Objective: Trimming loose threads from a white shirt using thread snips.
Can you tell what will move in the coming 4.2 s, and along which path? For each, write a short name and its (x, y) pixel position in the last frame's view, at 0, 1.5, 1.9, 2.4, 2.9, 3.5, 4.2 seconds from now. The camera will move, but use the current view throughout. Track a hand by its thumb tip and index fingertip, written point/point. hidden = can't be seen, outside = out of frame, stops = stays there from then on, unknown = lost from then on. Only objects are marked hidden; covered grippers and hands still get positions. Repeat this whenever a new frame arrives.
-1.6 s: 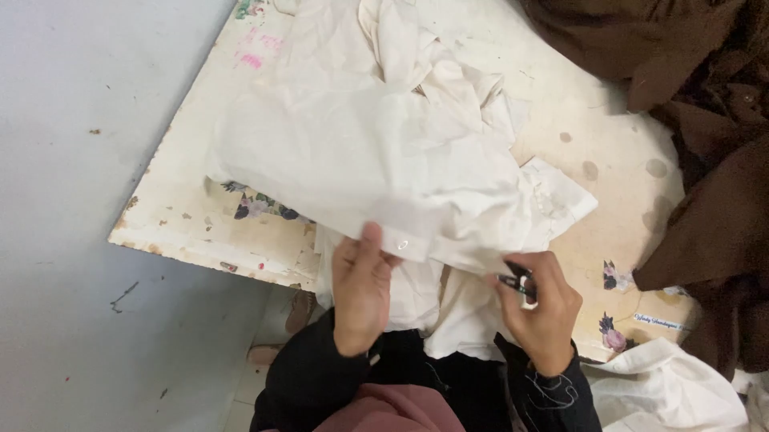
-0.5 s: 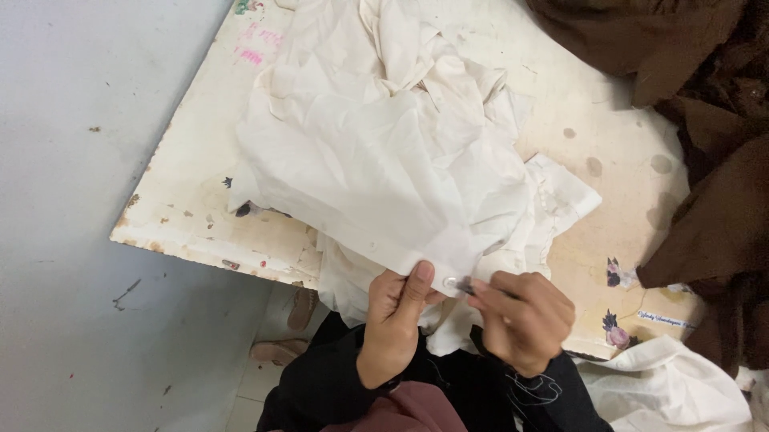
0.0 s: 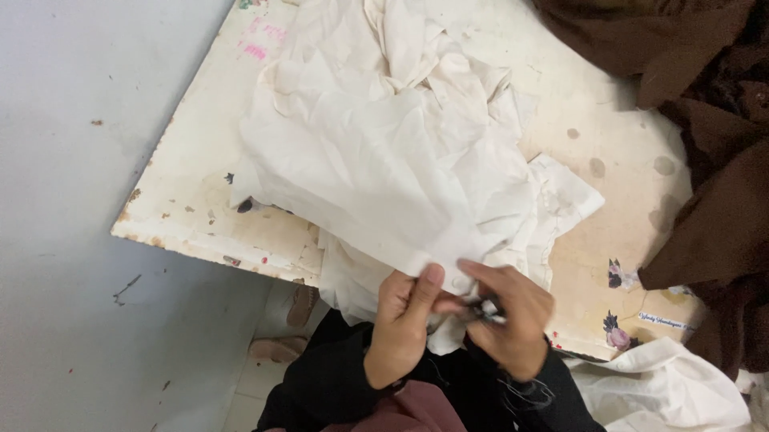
white button-up shirt: (402, 204) (403, 213) (402, 218) stops
black thread snips: (483, 308) (495, 306) (499, 285) (462, 279) (492, 286) (458, 281) (472, 280)
left hand: (438, 273)/(467, 305) (410, 263)/(424, 249) (390, 259)/(406, 250) (420, 271)/(432, 277) (369, 248)/(382, 245) (409, 272)/(403, 310) (427, 281)/(421, 311)
right hand: (438, 307)/(463, 264) (490, 276)/(467, 269) (475, 285)/(500, 265) (447, 281)/(458, 271) (494, 268)/(475, 257) (442, 288)/(451, 274) (453, 267)/(460, 245)

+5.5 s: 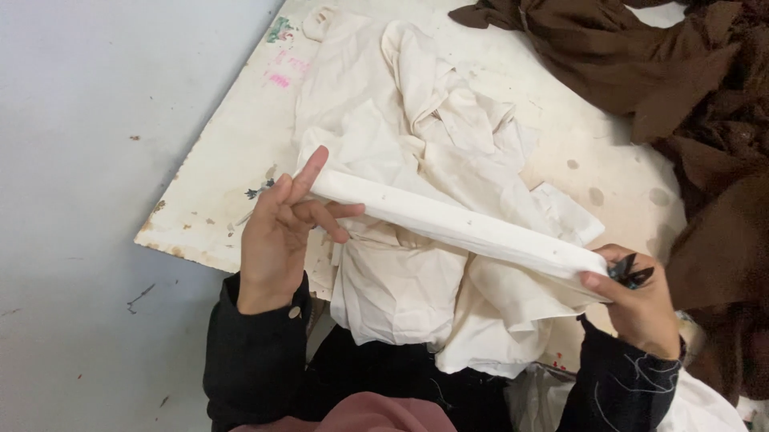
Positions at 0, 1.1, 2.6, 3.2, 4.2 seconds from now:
white button-up shirt: (445, 252) (402, 248) (511, 220) (501, 259) (489, 258)
black thread snips: (628, 274) (545, 281) (696, 246) (678, 247) (669, 239)
left hand: (285, 179)/(324, 155) (276, 180)/(215, 166) (440, 122)/(433, 99) (404, 179)/(386, 166) (371, 159)/(362, 130)
right hand: (583, 277)/(584, 267) (515, 281)/(522, 260) (706, 221)/(693, 230) (678, 232)/(675, 221) (669, 227)/(667, 223)

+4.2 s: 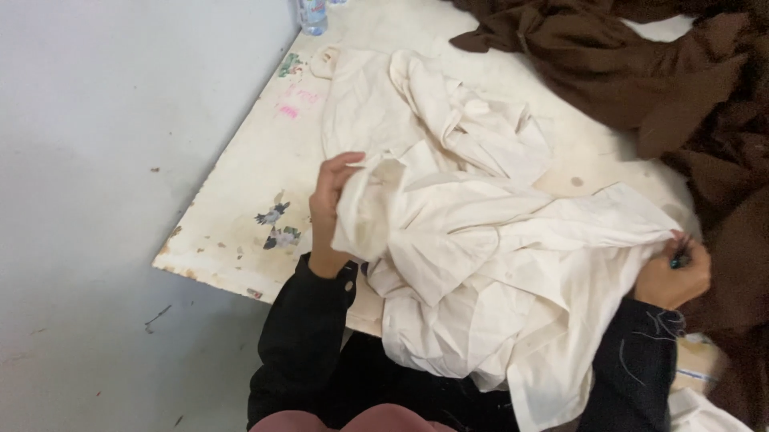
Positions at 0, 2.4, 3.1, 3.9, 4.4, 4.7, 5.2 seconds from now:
white button-up shirt: (493, 276) outside outside outside hidden hidden hidden
white button-up shirt: (427, 114) (415, 187) (464, 276) (496, 159) (508, 158) (494, 134) (505, 143)
black thread snips: (681, 254) (543, 291) (588, 318) (632, 253) (738, 172) (598, 191) (647, 165)
left hand: (366, 183)/(357, 157) (398, 333)/(397, 308) (418, 311)/(420, 269) (455, 277)/(459, 221) (524, 179)/(543, 188) (501, 117)/(549, 117) (582, 193)/(564, 198)
right hand: (680, 241)/(677, 237) (530, 294)/(536, 265) (564, 310)/(558, 296) (588, 241)/(582, 208) (689, 144)/(706, 104) (537, 180)/(567, 131) (596, 137)/(633, 115)

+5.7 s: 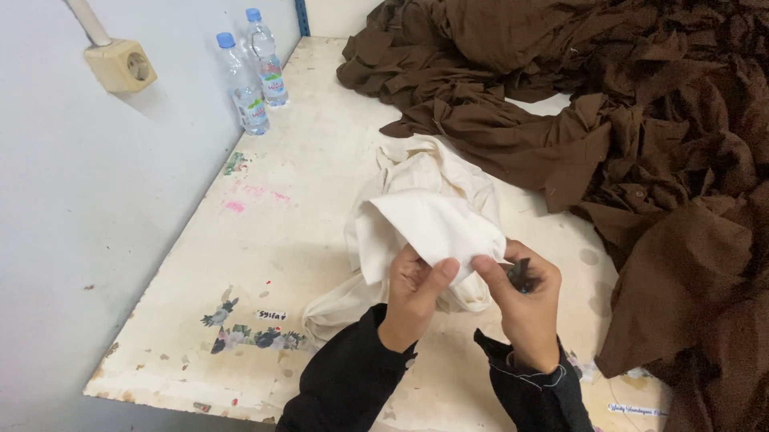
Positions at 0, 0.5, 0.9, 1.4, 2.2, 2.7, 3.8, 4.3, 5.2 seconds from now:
white button-up shirt: (421, 228) (418, 223) (422, 238) (419, 224) (415, 228) (429, 245) (430, 230) (416, 223) (416, 227)
black thread snips: (519, 275) (568, 259) (525, 274) (516, 281) (494, 285) (527, 257) (547, 238) (537, 288) (483, 293)
left hand: (451, 260)/(454, 233) (421, 248)/(350, 194) (449, 265)/(430, 247) (450, 269)/(439, 224) (451, 293)/(464, 225) (440, 259)/(439, 288) (437, 239)/(443, 234) (452, 279)/(466, 289) (451, 288)/(445, 287)
right hand: (475, 261)/(473, 254) (521, 237)/(535, 198) (482, 264)/(486, 269) (492, 290)/(519, 259) (468, 278)/(481, 239) (501, 245)/(492, 255) (521, 224)/(507, 222) (488, 261)/(499, 251) (463, 293)/(481, 273)

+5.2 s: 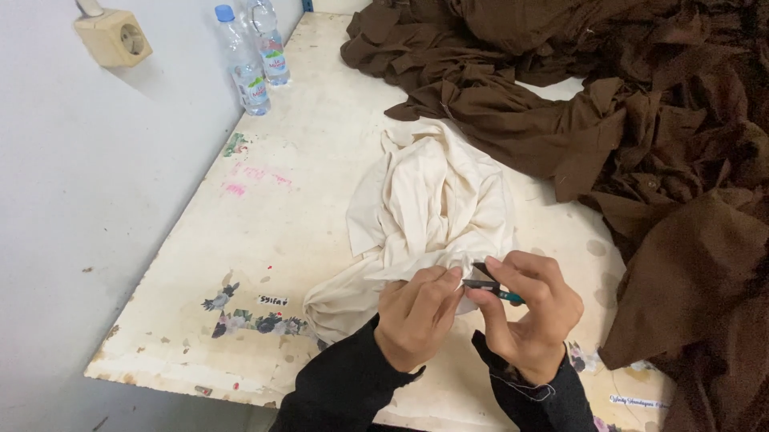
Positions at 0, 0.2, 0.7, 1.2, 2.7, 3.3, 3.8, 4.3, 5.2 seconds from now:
white button-up shirt: (427, 216) (426, 217) (434, 228) (434, 229) (413, 214) (439, 236) (444, 231) (466, 240) (441, 274)
black thread snips: (495, 287) (490, 278) (530, 291) (515, 294) (447, 280) (590, 259) (608, 262) (666, 323) (590, 300)
left hand: (462, 280)/(455, 280) (468, 283)/(458, 279) (478, 298)/(479, 292) (476, 298)/(477, 293) (359, 219)/(376, 211) (425, 262)/(402, 283) (450, 294)/(442, 262) (414, 284)/(427, 286) (468, 319)/(462, 332)
right hand: (474, 286)/(493, 266) (482, 277)/(494, 271) (506, 295)/(517, 275) (501, 297)/(510, 285) (431, 260)/(446, 234) (576, 229)/(567, 272) (561, 250)/(562, 229) (600, 290)/(599, 314) (539, 294)/(575, 261)

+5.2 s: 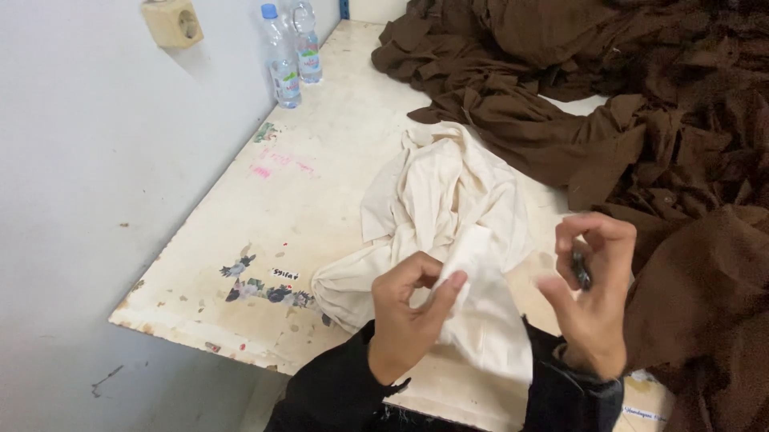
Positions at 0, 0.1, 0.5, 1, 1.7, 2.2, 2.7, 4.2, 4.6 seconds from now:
white button-up shirt: (442, 234) (441, 234) (443, 231) (440, 232) (442, 233) (458, 223) (438, 224) stops
black thread snips: (580, 269) (557, 278) (498, 281) (487, 279) (478, 285) (577, 250) (505, 285) (481, 284) (485, 285)
left hand: (463, 276)/(457, 289) (455, 270)/(438, 294) (452, 283)/(438, 303) (451, 285)/(436, 304) (434, 274)/(423, 301) (400, 188)/(405, 154) (394, 211)/(400, 189) (455, 277)/(451, 242) (451, 276)/(453, 252)
right hand: (533, 261)/(570, 233) (536, 285)/(544, 247) (474, 280)/(487, 261) (469, 276)/(478, 264) (470, 290)/(475, 281) (545, 255)/(524, 221) (486, 274)/(470, 282) (458, 273)/(459, 270) (460, 272)/(460, 272)

